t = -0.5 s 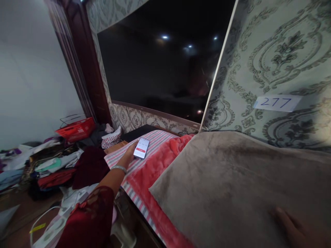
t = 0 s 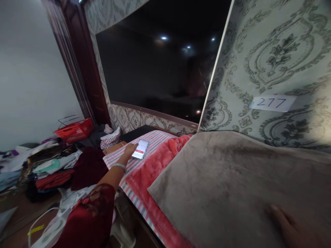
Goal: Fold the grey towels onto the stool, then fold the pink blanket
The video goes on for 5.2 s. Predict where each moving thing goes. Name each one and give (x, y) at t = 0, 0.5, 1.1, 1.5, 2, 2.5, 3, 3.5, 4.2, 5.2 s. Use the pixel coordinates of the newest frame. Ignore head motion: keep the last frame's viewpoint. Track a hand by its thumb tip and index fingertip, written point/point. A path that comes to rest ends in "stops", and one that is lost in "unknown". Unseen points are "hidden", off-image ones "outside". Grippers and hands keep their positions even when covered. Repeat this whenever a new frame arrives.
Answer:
smartphone with lit screen: (140, 149) (148, 148) stops
grey towel: (243, 186) (243, 186) (243, 186) (243, 186) (243, 186) (262, 193) (274, 206) (285, 216) (275, 191) (268, 177)
left hand: (138, 141)/(138, 144) (155, 144)/(155, 144) (228, 180)/(226, 171) (221, 171)/(212, 158) (223, 169)/(213, 158) (222, 166)/(215, 158) (221, 168)/(214, 159) (223, 170)/(217, 164) outside outside/(329, 220)

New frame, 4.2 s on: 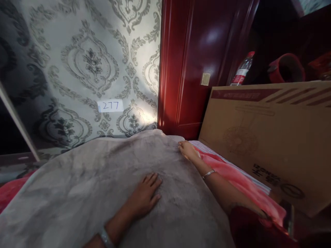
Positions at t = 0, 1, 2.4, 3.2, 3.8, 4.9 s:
grey towel: (127, 189) (118, 182) (120, 220) (120, 220) (120, 220) (122, 206)
left hand: (158, 195)/(162, 181) (158, 191)/(156, 178) (85, 200)/(88, 186) (56, 195)/(59, 184) (68, 232)/(74, 209) (60, 233)/(68, 209)
right hand: (180, 146)/(178, 143) (173, 147)/(174, 138) (188, 180)/(188, 169) (189, 179)/(189, 169) (172, 198)/(169, 182) (206, 169)/(203, 162)

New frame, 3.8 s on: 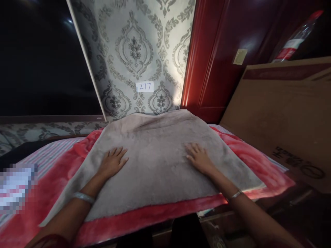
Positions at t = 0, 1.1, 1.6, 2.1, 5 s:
grey towel: (154, 153) (156, 150) (158, 153) (165, 153) (161, 147)
left hand: (126, 158)/(126, 150) (122, 157)/(122, 150) (121, 156)/(120, 151) (115, 154)/(114, 149) (98, 143)/(99, 144)
right hand: (188, 155)/(187, 146) (221, 141)/(220, 137) (214, 133)/(215, 134) (217, 136)/(218, 137) (218, 135)/(218, 134)

